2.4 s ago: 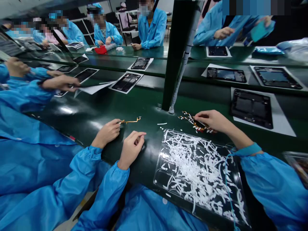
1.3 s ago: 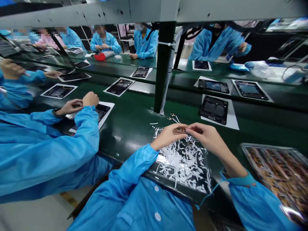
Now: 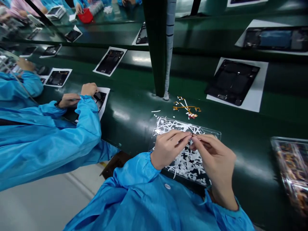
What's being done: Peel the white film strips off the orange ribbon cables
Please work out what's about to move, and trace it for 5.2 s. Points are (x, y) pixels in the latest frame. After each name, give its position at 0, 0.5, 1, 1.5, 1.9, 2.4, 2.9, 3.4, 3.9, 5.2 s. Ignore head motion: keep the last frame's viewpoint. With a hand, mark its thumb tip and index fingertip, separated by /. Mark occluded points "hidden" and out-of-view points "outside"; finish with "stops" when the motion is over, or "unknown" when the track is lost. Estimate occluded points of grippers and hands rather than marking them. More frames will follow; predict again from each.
orange ribbon cable: (191, 135) (189, 137) (182, 134) (183, 138) (186, 136) (184, 136) (183, 133) (181, 125) (189, 133) (225, 149)
left hand: (189, 139)/(191, 135) (187, 136)/(189, 134) (180, 135)/(181, 134) (181, 139)/(183, 137) (186, 140)/(188, 136) (182, 135)/(182, 135) (182, 133)/(184, 133) (167, 122)/(170, 121) (183, 133)/(187, 127) (181, 131)/(175, 137)
right hand: (193, 142)/(191, 139) (193, 141)/(190, 140) (184, 140)/(182, 139) (186, 144)/(186, 143) (189, 141)/(186, 139) (186, 139)/(184, 137) (186, 139)/(184, 137) (188, 140)/(187, 138) (192, 139)/(186, 135) (214, 149)/(221, 127)

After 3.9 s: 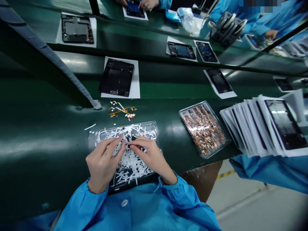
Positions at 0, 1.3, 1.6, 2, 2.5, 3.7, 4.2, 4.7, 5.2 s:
orange ribbon cable: (127, 142) (152, 143) (132, 151) (129, 145) (127, 149) (123, 146) (121, 147) (121, 147) (40, 145)
left hand: (123, 145)/(122, 138) (119, 144)/(117, 153) (136, 151)/(138, 147) (133, 149)/(132, 140) (132, 147)/(134, 145) (129, 142)/(129, 140) (128, 145)/(131, 146) (127, 147)/(130, 147) (21, 157)/(28, 154)
right hand: (131, 147)/(125, 145) (150, 145)/(148, 125) (134, 154)/(129, 128) (139, 147)/(134, 134) (139, 149)/(130, 135) (134, 148)/(135, 151) (133, 147)/(130, 144) (133, 145)/(131, 145) (129, 124)/(132, 122)

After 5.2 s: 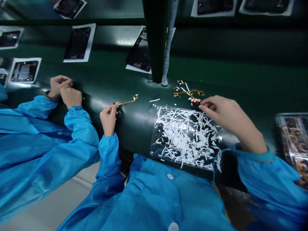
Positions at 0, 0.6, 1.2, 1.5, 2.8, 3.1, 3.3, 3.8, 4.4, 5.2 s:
orange ribbon cable: (189, 92) (192, 97) (193, 131) (192, 127) (207, 130) (203, 128) (201, 121) (201, 130) (196, 131) (195, 131)
left hand: (115, 106)/(117, 106) (133, 117)/(134, 112) (188, 127)/(194, 123) (188, 125)/(187, 116) (208, 142)/(203, 134) (204, 129)/(204, 127) (202, 129)/(204, 127) (200, 132)/(201, 127) (193, 132)/(193, 127) (194, 133)/(195, 131)
right hand: (200, 107)/(200, 107) (192, 100)/(192, 100) (199, 136)/(197, 136) (203, 134)/(202, 133) (219, 128)/(206, 137) (203, 134)/(200, 142) (202, 133)/(198, 128) (203, 135)/(200, 132) (201, 136)/(196, 134) (200, 136)/(195, 135)

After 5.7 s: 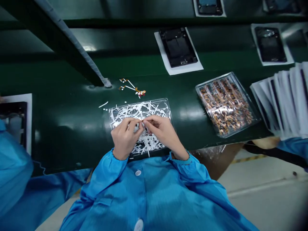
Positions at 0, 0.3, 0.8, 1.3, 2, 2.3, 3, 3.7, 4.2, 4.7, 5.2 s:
orange ribbon cable: (142, 123) (148, 121) (138, 118) (143, 121) (144, 123) (157, 115) (146, 118) (140, 120) (140, 115) stops
left hand: (138, 123)/(138, 122) (131, 123)/(133, 116) (123, 115)/(127, 116) (132, 122)/(132, 119) (138, 125)/(141, 123) (124, 124)/(125, 126) (147, 123)/(149, 120) (143, 123)/(141, 124) (141, 116)/(140, 125) (138, 116)/(138, 122) (136, 119)/(140, 120)
right hand: (143, 122)/(140, 124) (146, 122)/(145, 124) (143, 128)/(143, 126) (146, 125)/(144, 123) (142, 128)/(140, 128) (165, 118)/(163, 115) (154, 117)/(146, 110) (147, 117)/(147, 119) (144, 120)/(143, 123) (142, 122)/(137, 118) (141, 119)/(139, 119)

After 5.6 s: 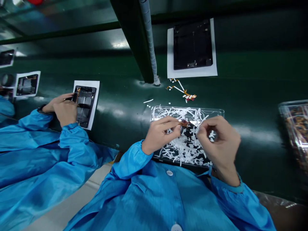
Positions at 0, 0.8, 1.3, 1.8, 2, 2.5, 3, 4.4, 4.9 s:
orange ribbon cable: (183, 123) (118, 110) stops
orange ribbon cable: (180, 90) (180, 95) (181, 98) (200, 117) (202, 120) (195, 120) (196, 120) (188, 119) (189, 120)
left hand: (179, 126)/(182, 128) (108, 120)/(104, 115) (157, 117)/(160, 117) (199, 120)/(195, 112) (202, 124)/(201, 122) (194, 123)/(194, 120) (180, 121)/(184, 121) (185, 122)/(186, 117) (179, 120)/(180, 121)
right hand: (202, 128)/(202, 133) (167, 91)/(172, 89) (180, 101)/(186, 99) (204, 124)/(201, 121) (206, 123)/(204, 120) (199, 126)/(196, 124) (199, 123)/(197, 123) (190, 126)/(187, 121) (194, 126)/(191, 124)

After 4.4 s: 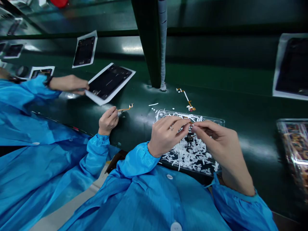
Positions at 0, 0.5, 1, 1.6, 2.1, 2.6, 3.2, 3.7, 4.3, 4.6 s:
orange ribbon cable: (191, 124) (191, 125) (192, 125) (191, 127) (175, 128) (176, 146) (180, 157) (202, 162) (199, 132) (196, 127)
left hand: (188, 126)/(189, 122) (182, 124)/(183, 125) (188, 127)/(190, 125) (173, 122)/(177, 122) (165, 120)/(170, 121) (175, 146)/(176, 143) (176, 153)/(177, 153) (172, 145)/(180, 140) (199, 137)/(201, 129) (198, 129)/(197, 121)
right hand: (192, 130)/(189, 125) (195, 131)/(193, 128) (195, 132)/(190, 126) (197, 132)/(193, 129) (181, 138)/(181, 137) (175, 150)/(175, 146) (179, 163)/(178, 157) (206, 170)/(213, 147) (204, 139)/(203, 124) (201, 131)/(201, 130)

